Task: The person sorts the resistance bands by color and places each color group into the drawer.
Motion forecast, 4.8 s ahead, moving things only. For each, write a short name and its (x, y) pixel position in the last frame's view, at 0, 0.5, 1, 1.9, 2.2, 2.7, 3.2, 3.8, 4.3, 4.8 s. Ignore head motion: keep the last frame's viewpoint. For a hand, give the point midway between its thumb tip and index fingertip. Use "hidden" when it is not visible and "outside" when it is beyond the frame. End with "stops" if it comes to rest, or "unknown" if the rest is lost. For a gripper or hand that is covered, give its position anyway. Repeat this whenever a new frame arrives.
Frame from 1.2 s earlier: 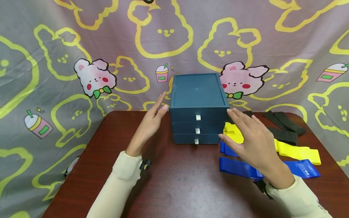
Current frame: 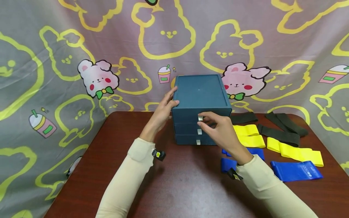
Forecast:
teal drawer with white handle: (199, 114) (199, 114) (198, 115) (202, 130) (203, 132) stops
right hand: (198, 120) (198, 119) (198, 121) (198, 143) (198, 148) (199, 150) (215, 152) (247, 154) (247, 155) (259, 162)

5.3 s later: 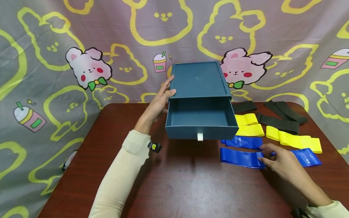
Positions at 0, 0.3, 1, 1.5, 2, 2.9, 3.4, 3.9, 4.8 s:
blue resistance band: (242, 159) (242, 158) (243, 158) (242, 157) (245, 150) (263, 113) (254, 89) (223, 85) (177, 105)
right hand: (260, 154) (258, 156) (256, 155) (255, 150) (255, 142) (271, 102) (265, 72) (224, 67) (173, 94)

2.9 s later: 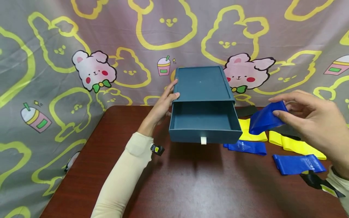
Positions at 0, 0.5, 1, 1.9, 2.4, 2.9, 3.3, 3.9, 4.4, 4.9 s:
blue resistance band: (267, 118) (258, 94) (227, 89) (181, 108) (186, 114) (199, 121) (200, 122) (203, 123) stops
right hand: (274, 107) (269, 77) (229, 72) (178, 98) (188, 102) (207, 110) (211, 111) (230, 103) (256, 116) (262, 133)

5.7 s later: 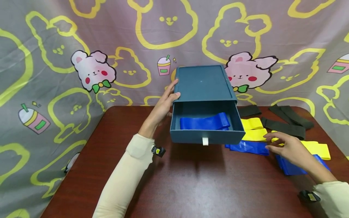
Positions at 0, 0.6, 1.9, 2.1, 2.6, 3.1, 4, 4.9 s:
blue resistance band: (247, 147) (247, 147) (247, 150) (247, 150) (247, 148) (248, 144) (264, 115) (248, 87)
right hand: (265, 143) (264, 146) (260, 150) (258, 149) (259, 147) (259, 141) (273, 108) (255, 77)

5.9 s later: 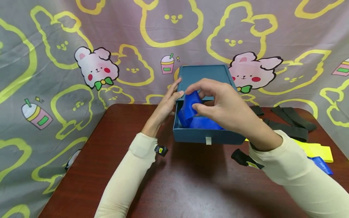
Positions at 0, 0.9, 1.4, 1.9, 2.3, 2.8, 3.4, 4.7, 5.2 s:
blue resistance band: (189, 109) (198, 116) (203, 121) stops
blue resistance band: (321, 165) (321, 165) (321, 165) (321, 165) (321, 165) (321, 165) (321, 165) (321, 165) (309, 167)
right hand: (190, 100) (203, 105) (216, 113) (225, 110) (251, 110) (281, 126) (306, 138) unknown

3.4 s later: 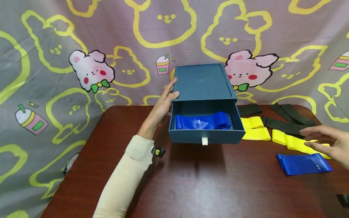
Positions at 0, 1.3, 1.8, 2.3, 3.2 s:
blue resistance band: (303, 164) (303, 164) (303, 164) (304, 165) (295, 154)

